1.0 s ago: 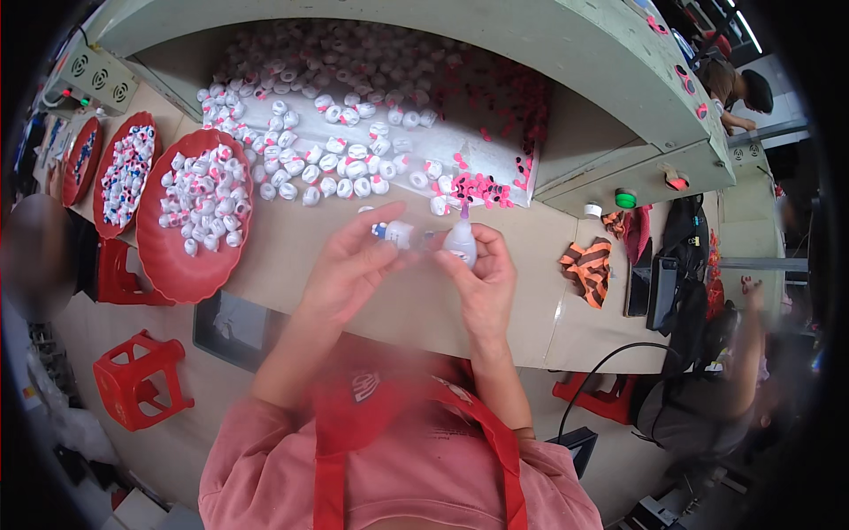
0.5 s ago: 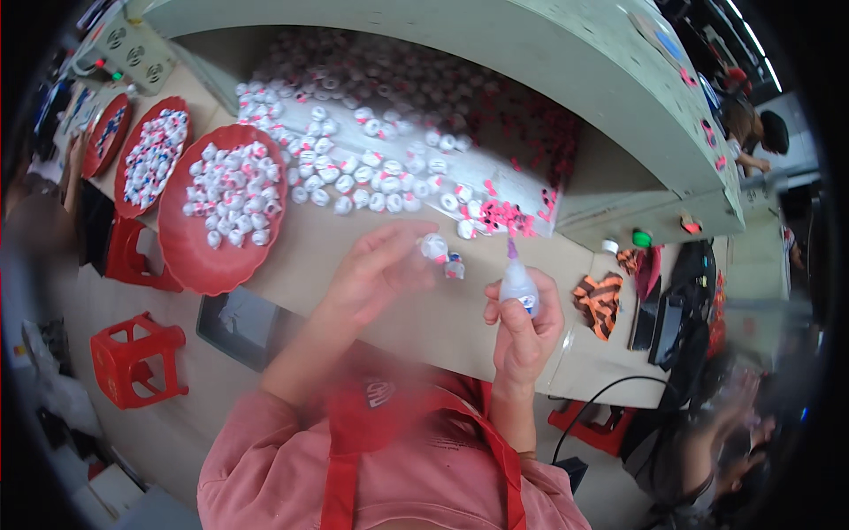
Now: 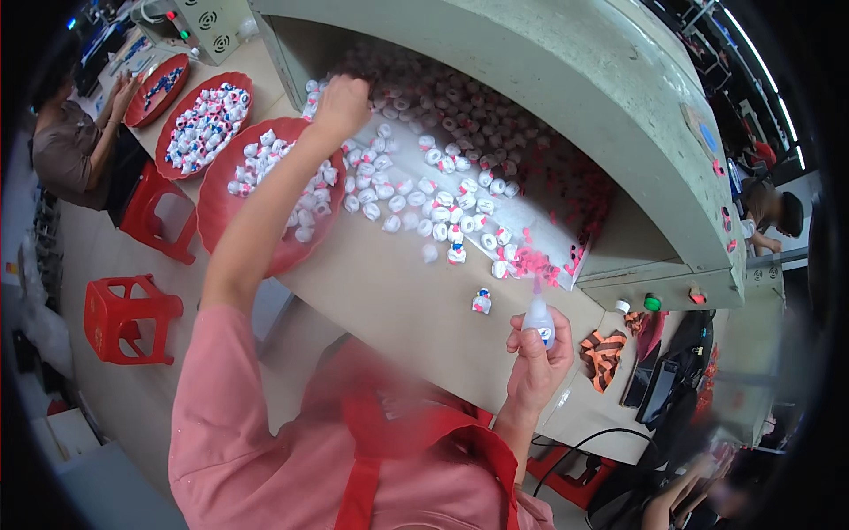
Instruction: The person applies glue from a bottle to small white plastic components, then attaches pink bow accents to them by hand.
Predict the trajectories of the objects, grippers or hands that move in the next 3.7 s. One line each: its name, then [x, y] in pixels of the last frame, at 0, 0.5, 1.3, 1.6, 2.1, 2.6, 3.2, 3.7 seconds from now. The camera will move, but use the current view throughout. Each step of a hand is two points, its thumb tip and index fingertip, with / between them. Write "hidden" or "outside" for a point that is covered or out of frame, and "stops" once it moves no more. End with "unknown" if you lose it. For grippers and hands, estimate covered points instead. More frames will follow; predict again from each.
handful of white plastic components: hidden hidden [366, 112] [344, 93] hidden hidden hidden hidden
left hand: [366, 99]/[367, 90] [363, 95]/[371, 87] [352, 143]/[364, 124] [347, 96]/[353, 86] [329, 76]/[333, 67] [344, 83]/[351, 68] [332, 72]/[332, 80] [347, 69]/[346, 56]

